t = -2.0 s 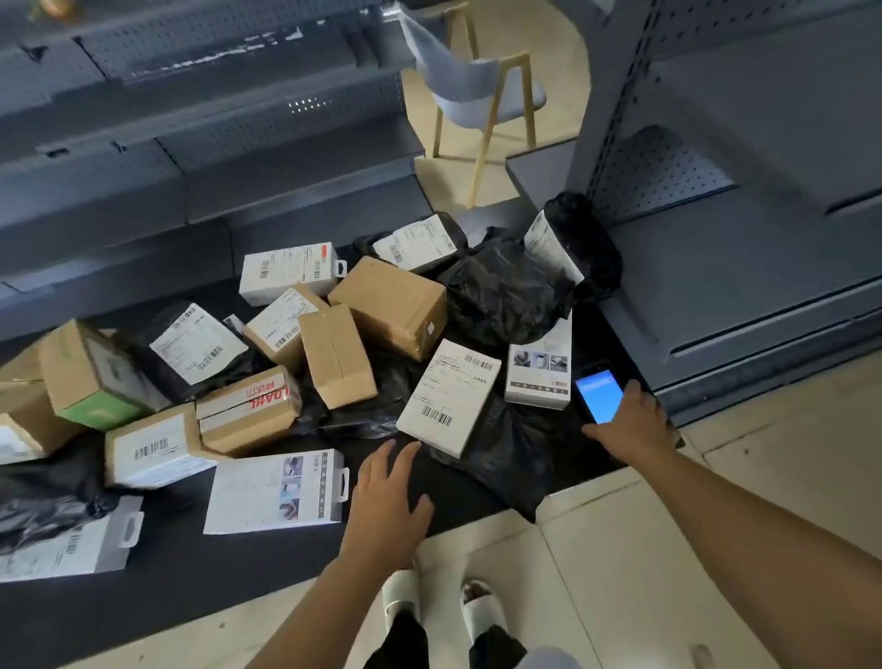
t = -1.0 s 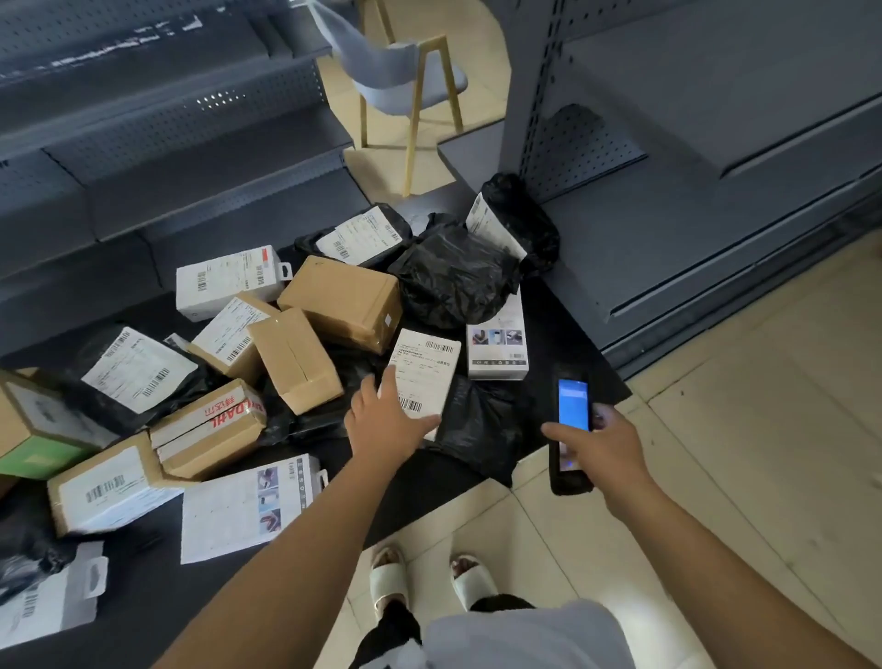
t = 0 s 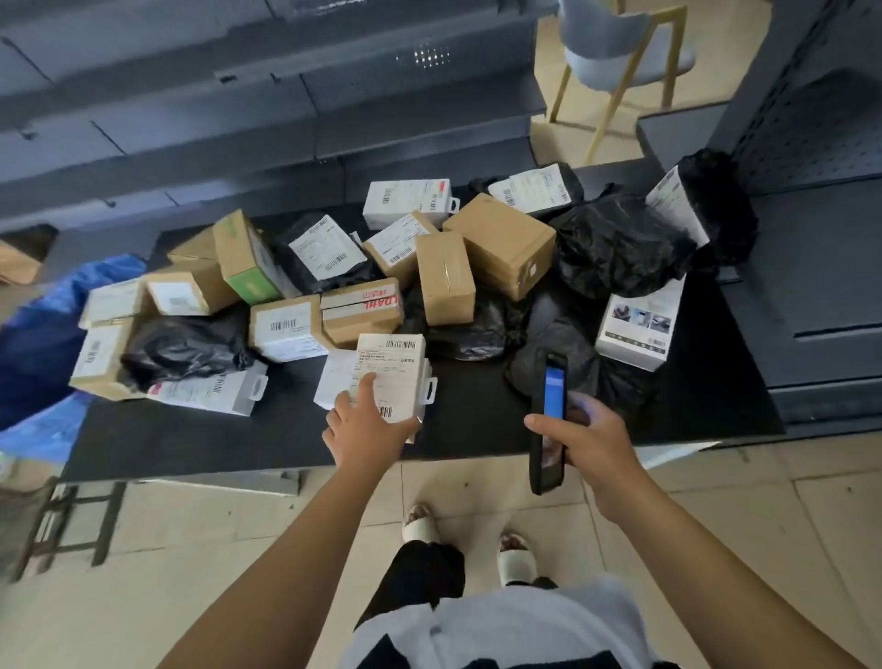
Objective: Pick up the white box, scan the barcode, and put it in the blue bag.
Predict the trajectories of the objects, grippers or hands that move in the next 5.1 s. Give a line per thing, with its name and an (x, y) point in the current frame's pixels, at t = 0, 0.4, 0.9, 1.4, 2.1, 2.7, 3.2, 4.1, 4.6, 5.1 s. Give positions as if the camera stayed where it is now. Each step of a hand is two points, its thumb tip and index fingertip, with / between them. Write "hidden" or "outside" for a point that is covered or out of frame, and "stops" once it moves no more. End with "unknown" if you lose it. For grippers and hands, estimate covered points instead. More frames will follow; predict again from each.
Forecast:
handheld barcode scanner: (549, 421) (517, 428) (473, 463) (424, 440) (388, 433) (362, 453) (352, 460) (322, 411) (230, 438) outside
white box with shipping label: (387, 379) (373, 375) (367, 377) (367, 377) (386, 383) (395, 387) (396, 389) (359, 370) (250, 421) (103, 455)
left hand: (416, 414)/(367, 374) (404, 389)/(357, 361) (433, 410)/(435, 382) (363, 366)/(378, 353) (336, 426)/(336, 392) (334, 422)/(339, 390) (331, 422)/(334, 388) (284, 411)/(288, 379) (170, 489)/(167, 453) outside
right hand: (524, 419)/(542, 397) (492, 429)/(512, 399) (459, 473)/(442, 435) (397, 438)/(400, 410) (354, 438)/(393, 414) (333, 453)/(365, 432) (322, 458)/(355, 436) (290, 396)/(319, 389) (208, 423)/(220, 415) outside

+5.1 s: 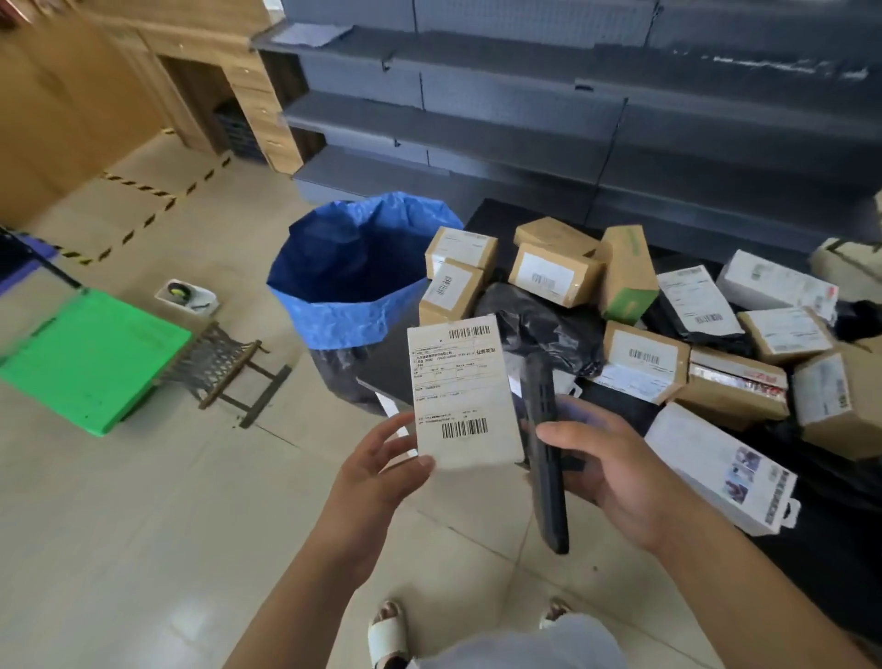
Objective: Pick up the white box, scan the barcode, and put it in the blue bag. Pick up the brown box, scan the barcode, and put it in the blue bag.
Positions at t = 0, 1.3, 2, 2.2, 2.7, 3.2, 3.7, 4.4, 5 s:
handheld barcode scanner: (546, 451) (374, 243) (382, 199) (371, 223) (380, 265) (425, 314) (461, 383) (447, 394) (382, 375)
white box with shipping label: (464, 393) (336, 323) (394, 300) (395, 322) stops
small brown cardboard box: (462, 252) (462, 252) (462, 252) (462, 252) (461, 253) (450, 204) (401, 363) (409, 362) (405, 355)
left hand: (433, 468)/(425, 420) (278, 292)/(282, 284) (356, 233)/(363, 227) (398, 250)/(415, 225) (427, 260)/(459, 223) (422, 220)/(434, 191) (362, 352)/(378, 344) (395, 330)/(407, 325) (395, 353)/(412, 334)
right hand: (540, 436)/(511, 406) (364, 227)/(369, 225) (367, 171)/(414, 193) (352, 183)/(419, 229) (361, 230)/(428, 273) (407, 284)/(459, 303) (463, 366)/(465, 358) (450, 376)/(464, 365) (379, 346)/(403, 358)

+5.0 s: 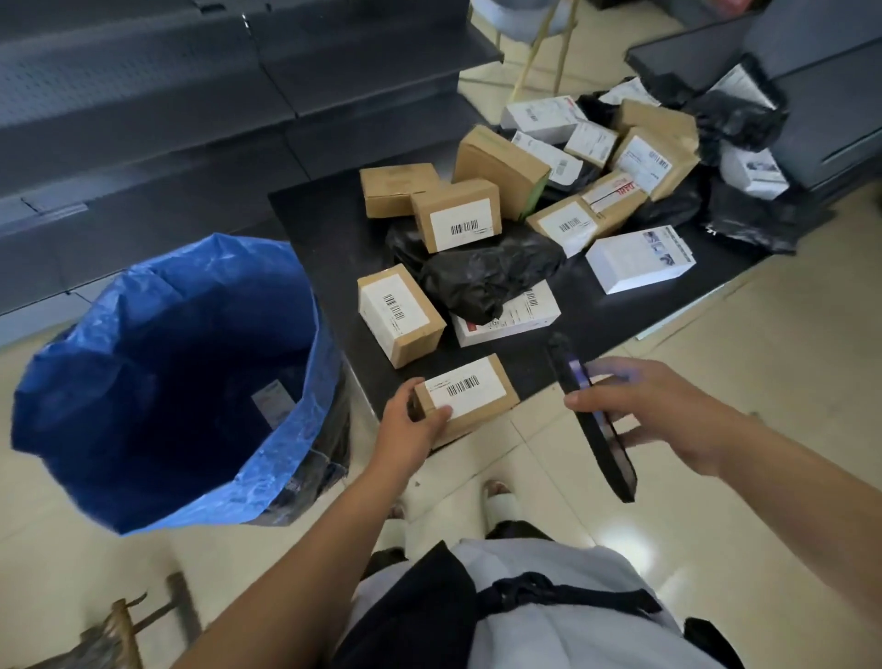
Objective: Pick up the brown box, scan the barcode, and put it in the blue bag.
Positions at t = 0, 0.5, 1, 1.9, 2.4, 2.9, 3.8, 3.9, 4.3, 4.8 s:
handheld barcode scanner: (593, 418) (575, 451) (574, 443) (574, 440) (545, 390) (460, 395) (472, 317) (496, 320) (564, 307) (608, 309)
small brown cardboard box: (466, 396) (479, 397) (481, 400) (463, 399) (396, 429) (261, 480) (228, 408) stops
small brown cardboard box: (400, 314) (400, 314) (400, 314) (400, 314) (400, 314) (400, 314) (400, 314) (402, 314) (405, 323) (407, 361)
left hand: (445, 405)/(425, 377) (445, 405)/(435, 375) (447, 409)/(435, 376) (447, 409)/(432, 379) (409, 445)/(384, 424) (267, 513)/(233, 514) (375, 327)/(346, 294) (382, 324)/(368, 267) (379, 316)/(415, 270) (433, 367)/(420, 377)
right hand: (558, 401)/(561, 388) (519, 456)/(567, 434) (521, 448)/(566, 416) (532, 441)/(554, 423) (520, 383)/(508, 374) (428, 385)/(413, 385) (453, 296)/(447, 292) (476, 293)/(473, 290) (542, 284)/(532, 276) (593, 297)/(577, 300)

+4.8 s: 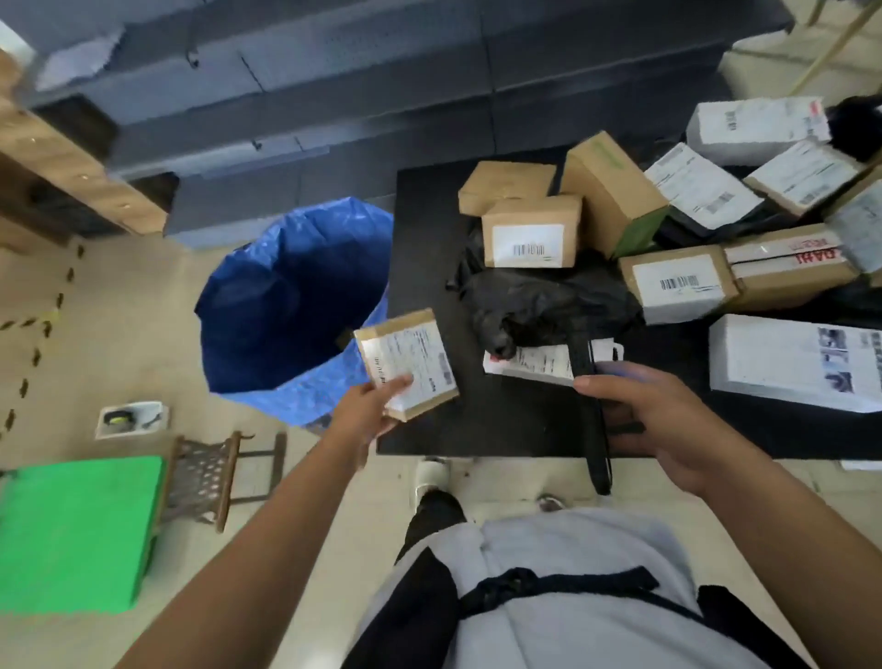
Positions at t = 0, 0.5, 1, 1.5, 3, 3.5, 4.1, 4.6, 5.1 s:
handheld barcode scanner: (591, 408) (537, 442) (532, 461) (518, 473) (491, 439) (480, 460) (494, 451) (511, 439) (504, 415)
small brown cardboard box: (407, 363) (442, 427) (445, 430) (457, 435) (437, 404) (438, 404) (437, 405) (439, 411) (402, 427)
left hand: (412, 379)/(407, 383) (453, 435)/(468, 449) (423, 477)/(391, 446) (432, 444)/(426, 425) (425, 417)/(418, 374) (430, 417)/(425, 375) (431, 417)/(416, 371) (425, 425)/(418, 388) (372, 440)/(366, 417)
right hand: (572, 386)/(562, 381) (516, 429)/(512, 430) (511, 446)/(511, 456) (499, 459)/(494, 465) (449, 454)/(486, 417) (438, 464)/(477, 438) (453, 450)/(488, 427) (467, 433)/(494, 418) (468, 405)/(473, 375)

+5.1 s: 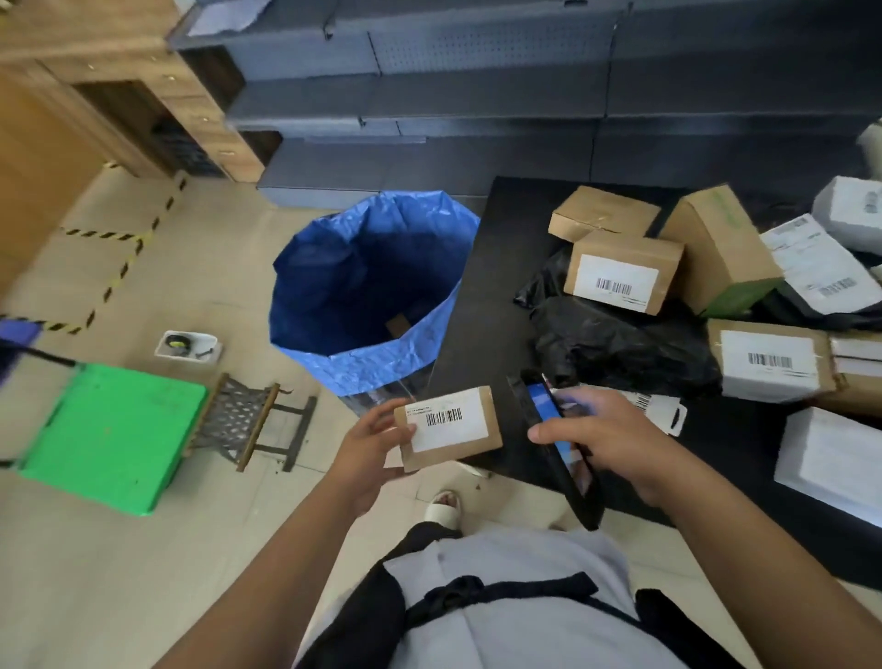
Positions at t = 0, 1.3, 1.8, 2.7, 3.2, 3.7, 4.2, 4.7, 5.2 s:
handheld barcode scanner: (558, 446) (397, 310) (505, 342) (872, 524) (795, 482) (631, 493) (609, 490) (608, 448) (619, 437)
small brown cardboard box: (448, 426) (382, 310) (416, 309) stops
small brown cardboard box: (623, 273) (623, 273) (623, 273) (622, 267) (577, 255) (504, 455) (497, 448) stops
left hand: (415, 430)/(413, 407) (314, 271)/(313, 264) (442, 318)/(450, 310) (633, 312)/(664, 254) (600, 272)/(538, 208) (472, 450)/(486, 463) (475, 460)/(445, 456) (489, 475)/(461, 461) (479, 473)/(457, 462)
right hand: (525, 425)/(536, 397) (372, 294)/(398, 289) (492, 326)/(505, 303) (848, 494)/(859, 440) (770, 462)/(741, 398) (599, 485)/(589, 456) (581, 486)/(577, 478) (581, 492)/(593, 433) (590, 473)/(596, 423)

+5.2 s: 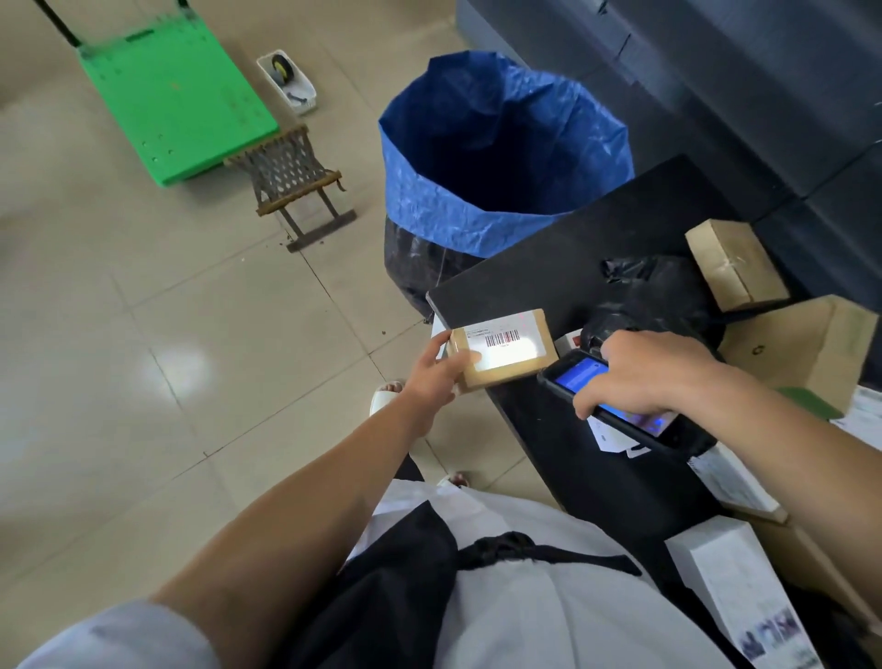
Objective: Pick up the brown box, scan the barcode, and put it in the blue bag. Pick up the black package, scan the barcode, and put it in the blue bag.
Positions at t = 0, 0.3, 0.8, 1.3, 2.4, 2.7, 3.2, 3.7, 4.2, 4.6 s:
handheld barcode scanner: (623, 404) (629, 406) (654, 421) (642, 432) (554, 204) (542, 165) (579, 229) (677, 401) (724, 551) (728, 517)
small brown cardboard box: (503, 348) (503, 351) (504, 351) (499, 349) (449, 82) (476, 84) (508, 127) (548, 180) hidden hidden
black plastic package: (648, 320) (648, 320) (648, 320) (648, 320) (648, 320) (648, 320) (648, 320) (670, 355) (663, 367) (654, 327)
left hand: (470, 354)/(459, 334) (478, 352)/(457, 332) (476, 350)/(456, 331) (477, 350)/(455, 331) (433, 91)/(419, 75) (467, 87)/(458, 71) (526, 143)/(536, 140) (639, 322)/(672, 297) (637, 366)/(696, 338) (650, 338)/(678, 295)
right hand: (574, 410)/(613, 382) (576, 408)/(619, 381) (604, 422)/(649, 398) (599, 434)/(646, 408) (538, 183)/(560, 181) (532, 128)/(561, 159) (578, 202)/(610, 213) (705, 358)/(719, 393) (757, 515)/(769, 519) (738, 488)/(771, 484)

